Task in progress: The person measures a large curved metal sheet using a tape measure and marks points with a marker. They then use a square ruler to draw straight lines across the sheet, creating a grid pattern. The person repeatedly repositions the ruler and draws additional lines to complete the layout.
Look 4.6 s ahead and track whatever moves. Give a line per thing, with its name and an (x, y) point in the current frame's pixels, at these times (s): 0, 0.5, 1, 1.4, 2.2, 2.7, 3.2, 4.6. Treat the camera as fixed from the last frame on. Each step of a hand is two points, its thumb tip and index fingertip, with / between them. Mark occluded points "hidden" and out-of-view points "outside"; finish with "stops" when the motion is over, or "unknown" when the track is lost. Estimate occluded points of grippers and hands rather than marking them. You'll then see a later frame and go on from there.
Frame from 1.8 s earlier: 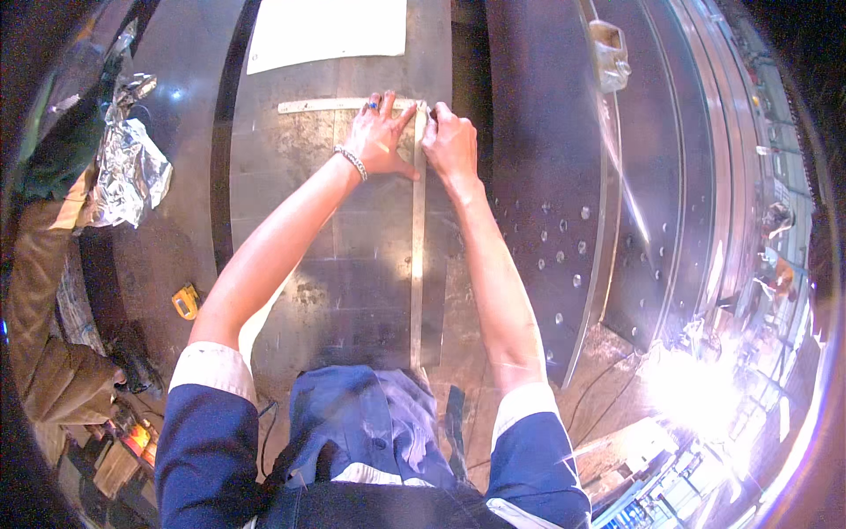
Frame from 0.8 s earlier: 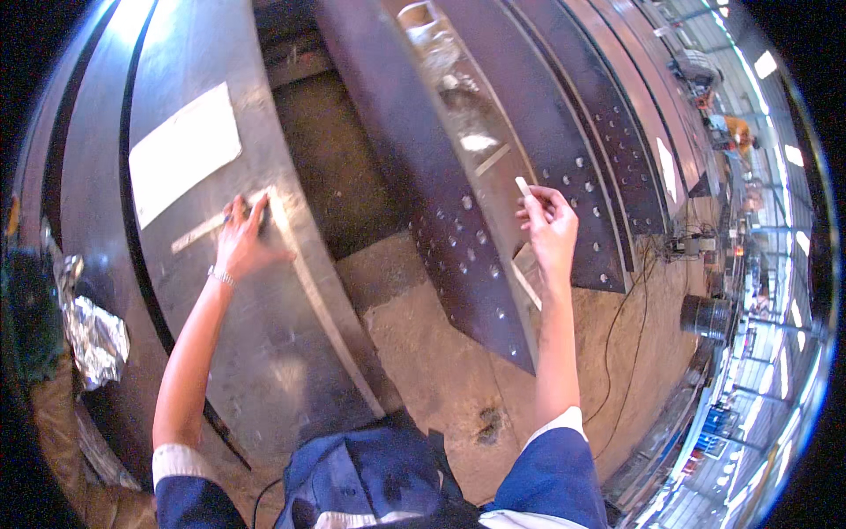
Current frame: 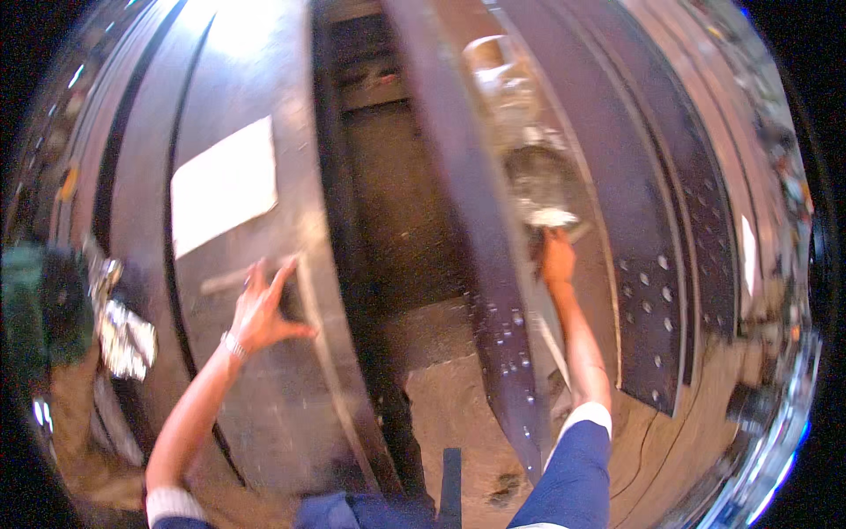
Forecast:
L-shaped steel square ruler: (319, 341) (324, 339) (321, 341) (318, 340) (335, 340) (333, 341) (332, 332) (295, 345)
white chalk marking stick: (550, 227) (562, 227) (563, 224) (556, 227) (575, 223) (571, 220) (534, 325) hidden
left hand: (308, 339)/(288, 262) (317, 337)/(294, 261) (313, 342)/(291, 261) (311, 340)/(288, 262) (322, 338)/(301, 262) (325, 336)/(303, 258) (325, 323)/(304, 249) (243, 262)/(245, 241)
right hand: (544, 244)/(543, 229) (555, 238)/(558, 225) (550, 241)/(552, 219) (546, 237)/(551, 221) (548, 236)/(552, 218) (559, 233)/(566, 215) (534, 326)/(538, 322) (336, 462)/(353, 460)

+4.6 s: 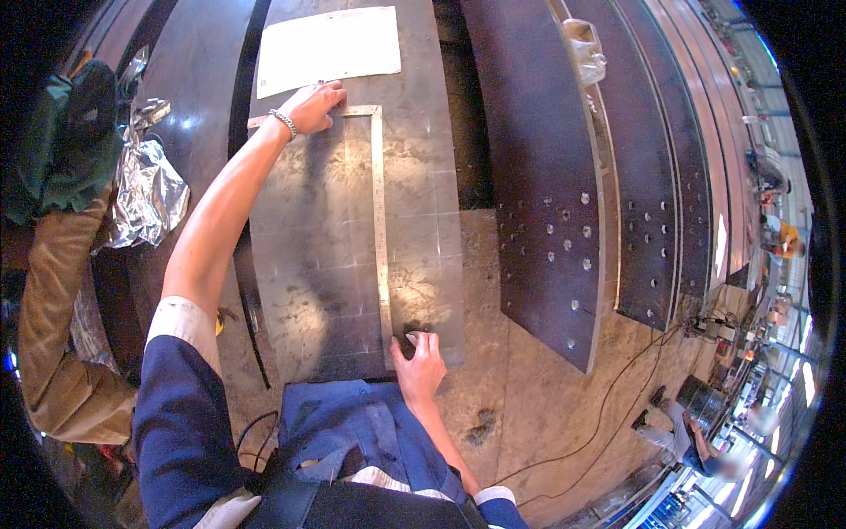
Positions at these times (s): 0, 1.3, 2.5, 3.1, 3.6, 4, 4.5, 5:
left hand: (326, 123)/(336, 103) (351, 115)/(348, 102) (361, 114)/(360, 103) (358, 115)/(359, 103) (369, 123)/(356, 109) (377, 131)/(354, 109) stops

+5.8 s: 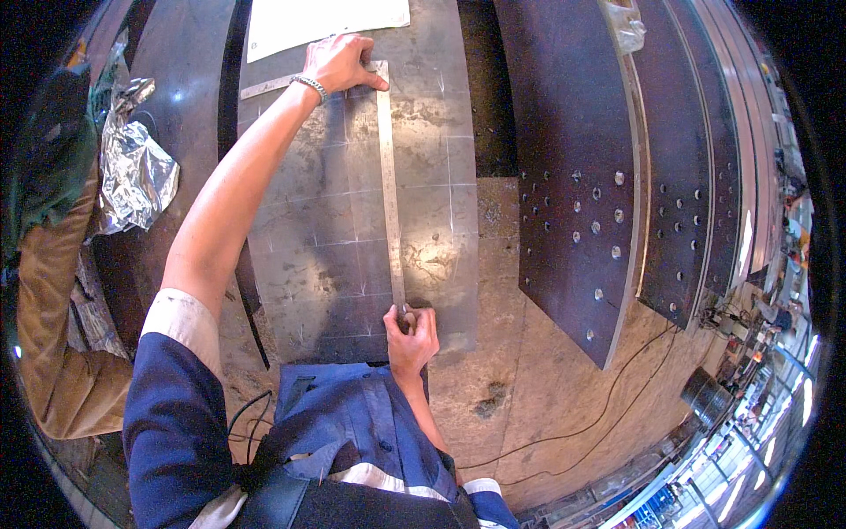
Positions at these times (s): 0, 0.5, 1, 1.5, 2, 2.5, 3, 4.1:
left hand: (385, 89)/(357, 62) (378, 82)/(357, 61) (366, 71)/(358, 59) (367, 70)/(361, 59) (369, 71)/(358, 65) (381, 102)/(359, 64) (377, 99)/(374, 60) (359, 71)/(357, 59)

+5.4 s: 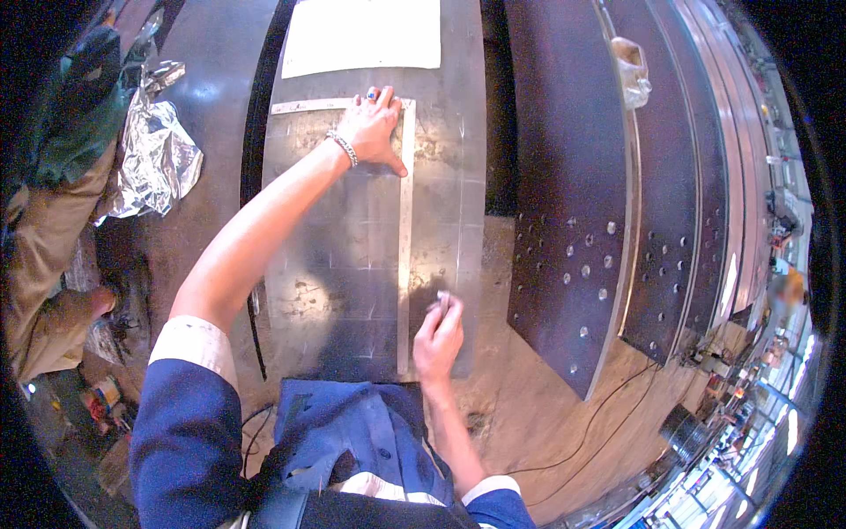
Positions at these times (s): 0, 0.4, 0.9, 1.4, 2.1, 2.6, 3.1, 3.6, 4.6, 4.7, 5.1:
L-shaped steel square ruler: (406, 198) (408, 194) (413, 195) (415, 194) (413, 196) (411, 197) (401, 218) (347, 246) (334, 192) stops
white chalk marking stick: (443, 298) (433, 126) (422, 104) (423, 186) (437, 342) (420, 363) (403, 384) (386, 404) hidden hidden hidden
left hand: (397, 171)/(391, 101) (402, 175)/(395, 100) (405, 176)/(400, 101) (405, 173)/(399, 99) (387, 115)/(384, 87) (308, 105)/(312, 90) (290, 120)/(291, 94) (249, 123)/(251, 104) (289, 103)/(292, 85) (292, 106)/(295, 92) (292, 106)/(293, 99)
right hand: (436, 307)/(444, 296) (440, 130)/(440, 124) (424, 105)/(426, 102) (420, 198)/(423, 200) (444, 320)/(450, 321) (397, 348)/(417, 346) (375, 379)/(385, 351) (370, 414)/(363, 381) (332, 340)/(347, 339) stops

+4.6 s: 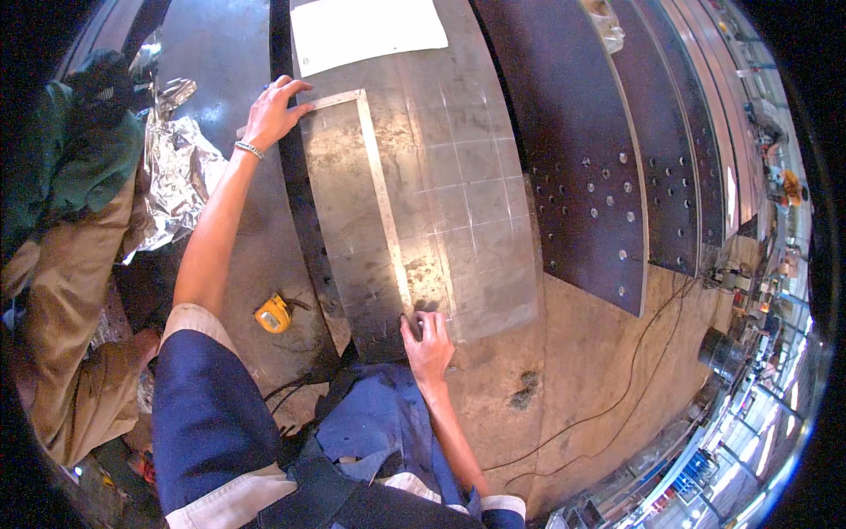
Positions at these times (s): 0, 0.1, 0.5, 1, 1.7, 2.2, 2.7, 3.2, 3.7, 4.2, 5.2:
left hand: (309, 105)/(307, 88) (312, 108)/(310, 95) (312, 108)/(310, 101) (313, 109)/(306, 97) (356, 99)/(351, 91) (358, 98)/(353, 91) (358, 97)/(354, 90) (355, 96)/(348, 90) (355, 97)/(349, 91) (356, 97)/(350, 91) (368, 158)/(355, 89)

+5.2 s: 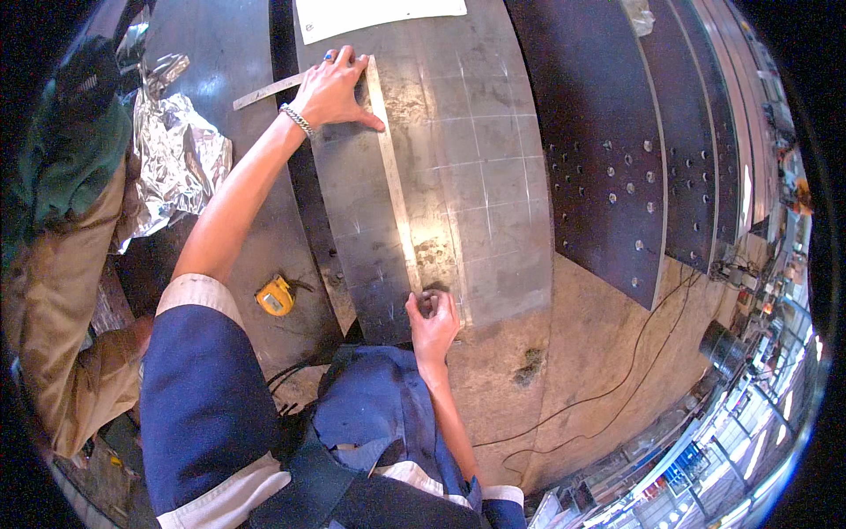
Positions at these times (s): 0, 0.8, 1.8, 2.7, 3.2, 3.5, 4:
L-shaped steel square ruler: (389, 152) (394, 155) (396, 154) (396, 154) (383, 153) (360, 158) (339, 161)
white chalk marking stick: hidden (443, 250) (379, 64) (464, 251) hidden hidden hidden
left hand: (377, 130)/(364, 56) (382, 134)/(367, 59) (383, 137)/(368, 62) (380, 127)/(368, 57) (283, 96)/(294, 69) (256, 96)/(270, 78) (280, 85)/(281, 67)
right hand: (412, 297)/(427, 297) (450, 236)/(454, 236) (384, 70)/(385, 61) (476, 248)/(476, 249) (426, 309)/(440, 309) (397, 313)/(414, 312) (377, 317)/(393, 312)

